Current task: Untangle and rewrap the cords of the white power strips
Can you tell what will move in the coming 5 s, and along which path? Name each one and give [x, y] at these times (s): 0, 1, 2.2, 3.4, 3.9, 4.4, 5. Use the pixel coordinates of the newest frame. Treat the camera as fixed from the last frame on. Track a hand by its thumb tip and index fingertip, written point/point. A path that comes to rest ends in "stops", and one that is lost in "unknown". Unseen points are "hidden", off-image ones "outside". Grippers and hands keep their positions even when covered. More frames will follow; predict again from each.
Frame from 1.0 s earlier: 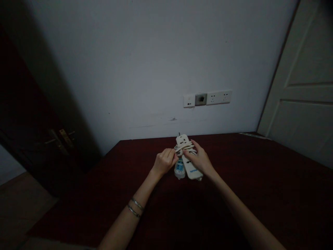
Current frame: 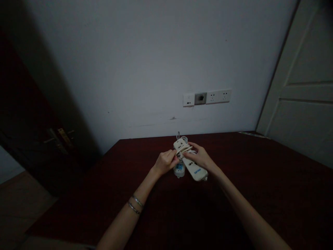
large white Philips power strip with cord: [190, 159] [192, 158] [182, 162] [187, 158] stops
left hand: [176, 157]/[177, 154] [181, 154]/[177, 154] [170, 159]/[166, 163] [177, 152]/[175, 155] [178, 151]/[175, 155] [177, 152]/[177, 153] [176, 154]/[172, 157]
right hand: [184, 153]/[187, 143] [185, 152]/[191, 141] [179, 159]/[180, 148] [179, 159]/[179, 152] [180, 159]/[180, 151] stops

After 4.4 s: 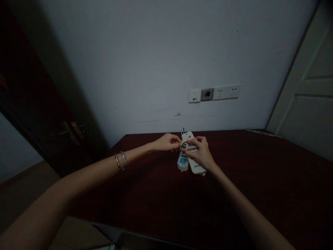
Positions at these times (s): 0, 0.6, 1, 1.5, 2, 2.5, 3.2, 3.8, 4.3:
large white Philips power strip with cord: [193, 153] [192, 153] [193, 153] [194, 155] [190, 154] [189, 153] [177, 154] [179, 143] [196, 141]
left hand: [182, 147]/[182, 147] [180, 148]/[177, 151] [181, 147]/[179, 150] [178, 150]/[178, 150] [177, 134]/[177, 137] [179, 138]/[185, 139] [170, 137]/[181, 140] [169, 123]/[182, 129] [174, 128]/[193, 141]
right hand: [185, 151]/[187, 144] [184, 150]/[186, 144] [184, 150]/[187, 144] [185, 152]/[187, 146] [185, 150]/[186, 144] [185, 149]/[187, 143] [197, 152]/[199, 154] [202, 150]/[198, 150] [197, 150]/[192, 144]

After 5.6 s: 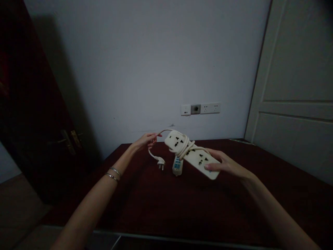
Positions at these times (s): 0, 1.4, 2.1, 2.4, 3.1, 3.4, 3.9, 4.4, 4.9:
large white Philips power strip with cord: [191, 153] [185, 154] [186, 137] [181, 137] [169, 134] [166, 136] [162, 134] [161, 134] [170, 142]
left hand: [158, 135]/[162, 138] [175, 148]/[182, 145] [171, 144]/[172, 151] [168, 129]/[170, 129] [170, 128]/[175, 132] [163, 131]/[170, 133] [158, 130]/[163, 131] [158, 129]/[160, 131] [167, 135]/[171, 137]
right hand: [205, 168]/[193, 152] [206, 148]/[194, 147] [203, 134]/[195, 130] [196, 132]/[190, 129] [188, 160]/[183, 157] [177, 172]/[174, 170] [191, 157]/[186, 159] [192, 151]/[186, 148] [194, 140]/[190, 144]

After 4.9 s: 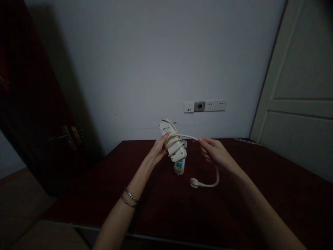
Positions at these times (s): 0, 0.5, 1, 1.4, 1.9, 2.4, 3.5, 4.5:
large white Philips power strip with cord: [173, 141] [178, 146] [179, 149] [183, 152] [187, 159] [182, 152] [187, 171] [191, 162]
left hand: [170, 134]/[174, 136] [178, 140]/[177, 138] [178, 140]/[180, 141] [177, 141]/[173, 146] [182, 144]/[183, 148] [165, 133]/[166, 134] [180, 152]/[179, 156] [147, 137]/[146, 140]
right hand: [198, 140]/[195, 144] [190, 148]/[189, 155] [187, 148]/[180, 144] [188, 140]/[187, 140] [183, 143]/[182, 143] [195, 145]/[195, 143] [198, 155]/[196, 155] [208, 146]/[210, 146]

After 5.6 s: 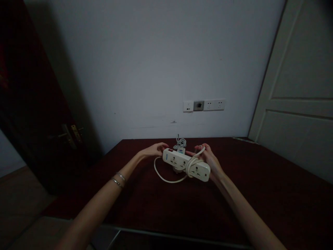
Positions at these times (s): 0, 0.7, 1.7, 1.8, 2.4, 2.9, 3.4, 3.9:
large white Philips power strip with cord: [186, 165] [169, 132] [153, 124] [155, 122] [160, 138] [171, 136] [179, 118] [197, 107]
left hand: [162, 159]/[166, 149] [158, 123]/[157, 128] [142, 119]/[142, 125] [141, 119]/[142, 123] [151, 118]/[152, 120] [168, 114]/[167, 116] [169, 114]/[169, 108] [179, 143]/[180, 131]
right hand: [201, 147]/[203, 147] [199, 153]/[199, 156] [193, 167]/[192, 170] [190, 168]/[190, 172] [194, 152]/[190, 149] [171, 134]/[170, 133] [179, 120]/[182, 116] [193, 108]/[198, 107]

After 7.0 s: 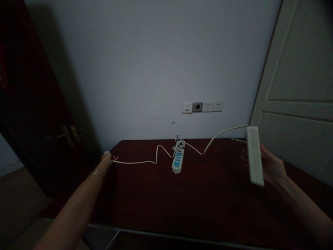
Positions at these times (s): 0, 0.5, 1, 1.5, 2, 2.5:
large white Philips power strip with cord: [255, 156] [235, 160] [217, 159] [222, 158] [225, 173] [214, 189]
right hand: [257, 148]/[247, 146] [233, 151]/[229, 151] [216, 149]/[212, 148] [221, 150]/[218, 148] [218, 162]/[214, 158] [208, 161]/[202, 167]

